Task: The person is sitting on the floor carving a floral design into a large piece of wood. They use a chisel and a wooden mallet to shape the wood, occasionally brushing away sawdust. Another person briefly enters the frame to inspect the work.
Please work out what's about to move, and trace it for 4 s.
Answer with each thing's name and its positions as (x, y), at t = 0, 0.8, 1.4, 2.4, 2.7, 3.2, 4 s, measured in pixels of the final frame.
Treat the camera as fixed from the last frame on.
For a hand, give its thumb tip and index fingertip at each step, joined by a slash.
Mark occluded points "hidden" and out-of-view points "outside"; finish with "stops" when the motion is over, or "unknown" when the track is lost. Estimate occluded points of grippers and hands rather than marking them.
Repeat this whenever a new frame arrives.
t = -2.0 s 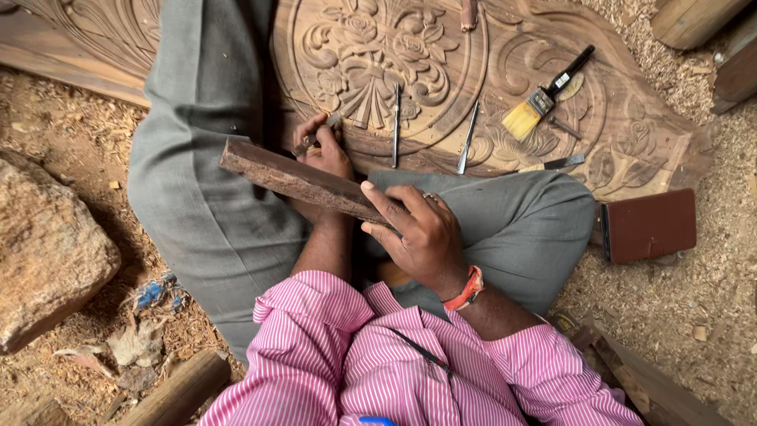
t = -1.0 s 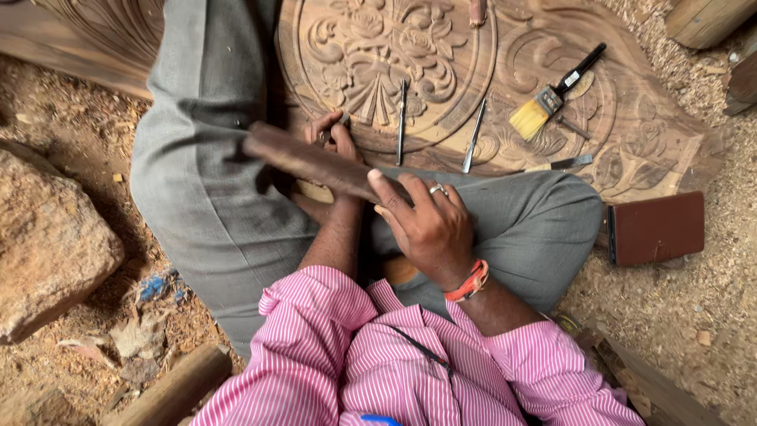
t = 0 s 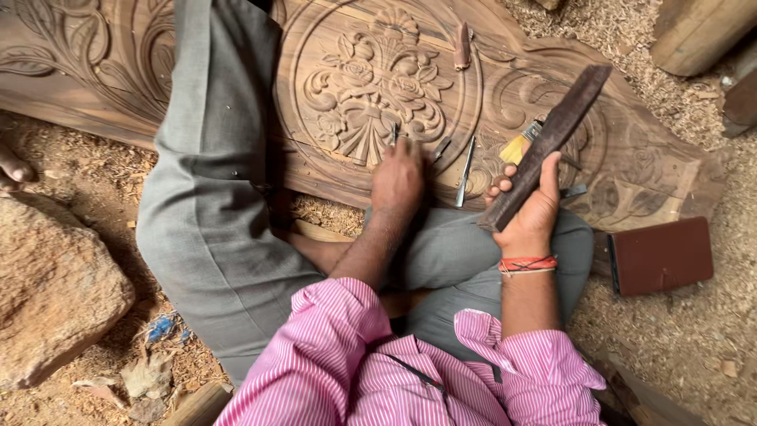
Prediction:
dark wooden mallet stick: (548, 144) (540, 132) (478, 109) (408, 73) (401, 50) (395, 45) (477, 124)
thin steel chisel: (394, 137) (370, 113) (380, 107) (333, 101) (332, 99) (323, 102) (382, 114)
left hand: (411, 164)/(408, 143) (367, 116)/(380, 109) (370, 119)/(380, 110) (342, 116)/(339, 107) (341, 118)/(339, 110) (332, 120)/(329, 113) (368, 111)/(375, 117)
right hand: (559, 156)/(524, 145) (534, 153)/(508, 156) (443, 156)/(478, 114) (378, 107)/(378, 38) (368, 87)/(365, 30) (377, 82)/(368, 23) (460, 159)/(472, 130)

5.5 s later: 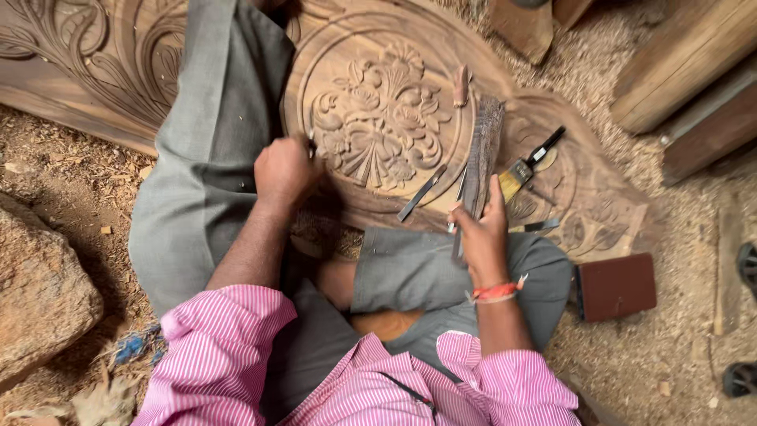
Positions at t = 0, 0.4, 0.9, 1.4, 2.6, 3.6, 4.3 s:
dark wooden mallet stick: (479, 172) (492, 156) (490, 133) stops
thin steel chisel: (311, 150) (317, 137) (379, 137) (476, 138) (445, 154) hidden (324, 138)
left hand: (318, 154)/(308, 150) (311, 155)/(305, 155) (379, 121)/(382, 112) (490, 158)/(485, 156) (427, 161)/(429, 155) (347, 101)/(339, 94) (309, 108)/(308, 99)
right hand: (456, 208)/(493, 176) (456, 190)/(509, 156) (435, 217)/(446, 208) (416, 208)/(423, 184) (496, 256)/(498, 222) (589, 390)/(615, 373) (520, 246)/(531, 195)

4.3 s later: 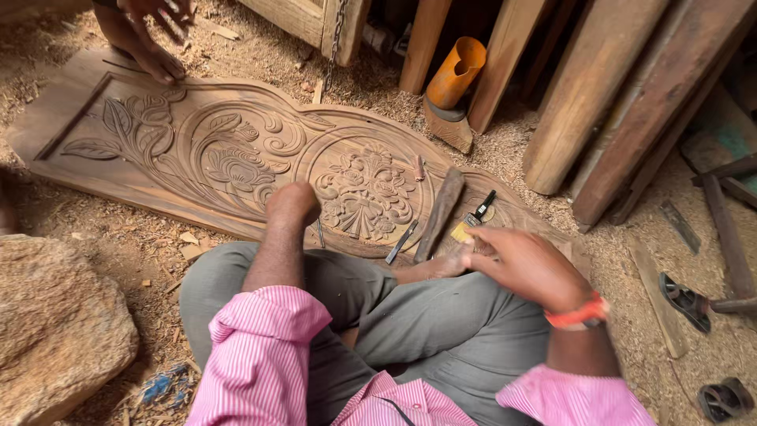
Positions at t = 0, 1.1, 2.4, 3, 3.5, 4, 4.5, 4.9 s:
dark wooden mallet stick: (439, 214) (444, 217) (424, 161) (417, 167) (402, 172) (424, 168) (432, 173) (425, 181)
thin steel chisel: (318, 227) (325, 204) (372, 186) (373, 187) (377, 191) (379, 194) stops
left hand: (308, 206)/(306, 201) (337, 206)/(329, 210) (368, 200)/(367, 189) (370, 203)/(369, 189) (374, 199)/(372, 194) (372, 200)/(370, 200) stops
right hand: (468, 263)/(468, 232) (440, 202)/(449, 211) (413, 184)/(431, 165) (407, 185)/(425, 165) (399, 197)/(419, 167) (410, 194)/(435, 175) (412, 198)/(440, 179) (404, 206)/(430, 186)

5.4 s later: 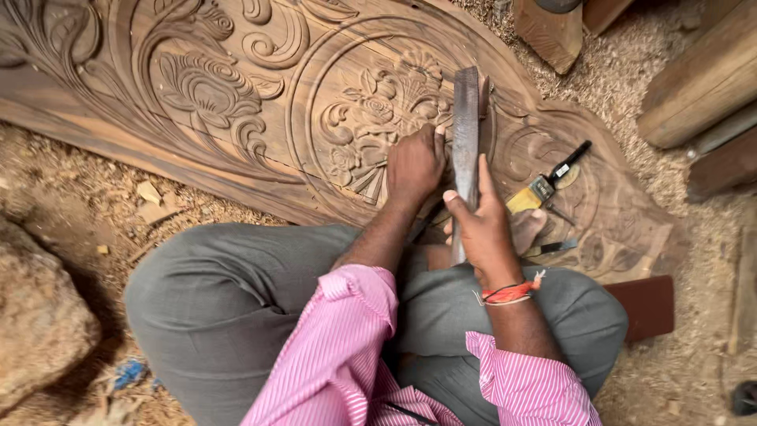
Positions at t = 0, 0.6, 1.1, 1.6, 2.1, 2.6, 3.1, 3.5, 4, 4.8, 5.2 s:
dark wooden mallet stick: (465, 163) (494, 150) (516, 149) (471, 175) (459, 183) (462, 185) (469, 194) (518, 191) (584, 194) (541, 144) (537, 134)
thin steel chisel: (442, 140) (442, 137) (439, 139) (438, 142) (435, 145) (435, 149) (402, 146) (368, 143) (312, 137) (358, 113) (362, 118)
left hand: (441, 132)/(431, 139) (437, 129)/(427, 141) (435, 130)/(428, 141) (434, 132)/(427, 142) (434, 135)/(425, 139) (433, 138)/(428, 144) (439, 152)/(431, 155) (289, 93)/(303, 98) (300, 126)/(274, 104) (357, 132)/(359, 116) (363, 131)/(360, 121)
right hand: (446, 195)/(484, 153) (474, 179)/(508, 147) (480, 185)/(518, 160) (448, 204)/(483, 172) (442, 210)/(463, 180) (433, 222)/(472, 192) (442, 222)/(475, 191) (488, 220)/(509, 189) (524, 222)/(568, 188) (510, 159)/(520, 157) (521, 149)/(518, 149)

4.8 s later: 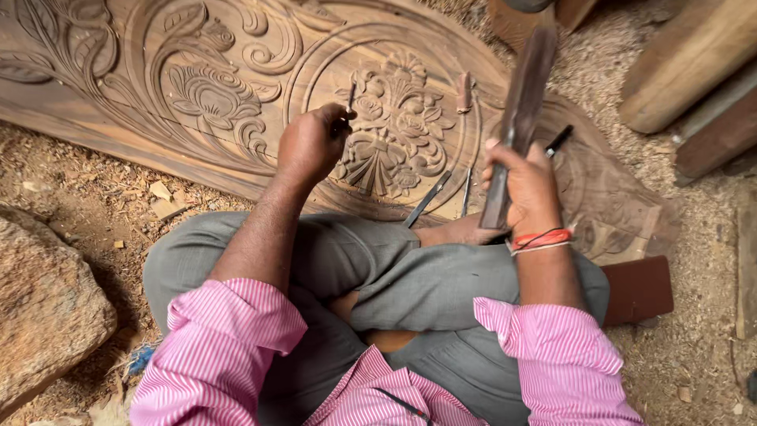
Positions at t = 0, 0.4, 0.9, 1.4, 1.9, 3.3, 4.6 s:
dark wooden mallet stick: (518, 124) (513, 115) (502, 127) (476, 118) (321, 99) (323, 85) (473, 147)
thin steel chisel: (348, 109) (352, 113) (339, 125) (341, 123) (340, 121) (333, 112) (344, 83)
left hand: (348, 126)/(349, 112) (354, 125)/(351, 116) (343, 129)/(333, 116) (340, 124)/(334, 116) (329, 129)/(328, 107) (346, 134)/(331, 122) (348, 96)/(340, 77)
right hand: (489, 140)/(500, 139) (498, 130)/(497, 131) (491, 138)/(487, 140) (449, 141)/(460, 127) (354, 131)/(334, 75) (347, 116)/(332, 64) (467, 171)/(466, 162)

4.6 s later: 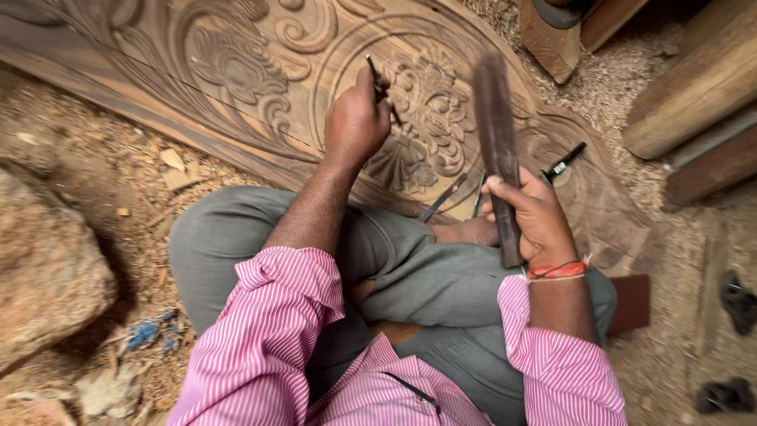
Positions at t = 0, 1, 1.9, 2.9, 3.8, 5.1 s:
dark wooden mallet stick: (499, 160) (490, 156) (493, 166) (444, 156) (472, 180) (482, 182)
thin steel chisel: (382, 90) (402, 133) hidden (388, 156) (392, 170) hidden
left hand: (384, 103)/(379, 84) (395, 157)/(395, 140) (400, 182)/(399, 169) (380, 170)/(376, 163) (388, 176)/(389, 171) (390, 178)/(384, 175)
right hand: (493, 181)/(491, 173) (432, 148)/(421, 152) (478, 168)/(477, 170) (425, 166)/(421, 174) (459, 185)/(459, 182) (469, 183)/(468, 183)

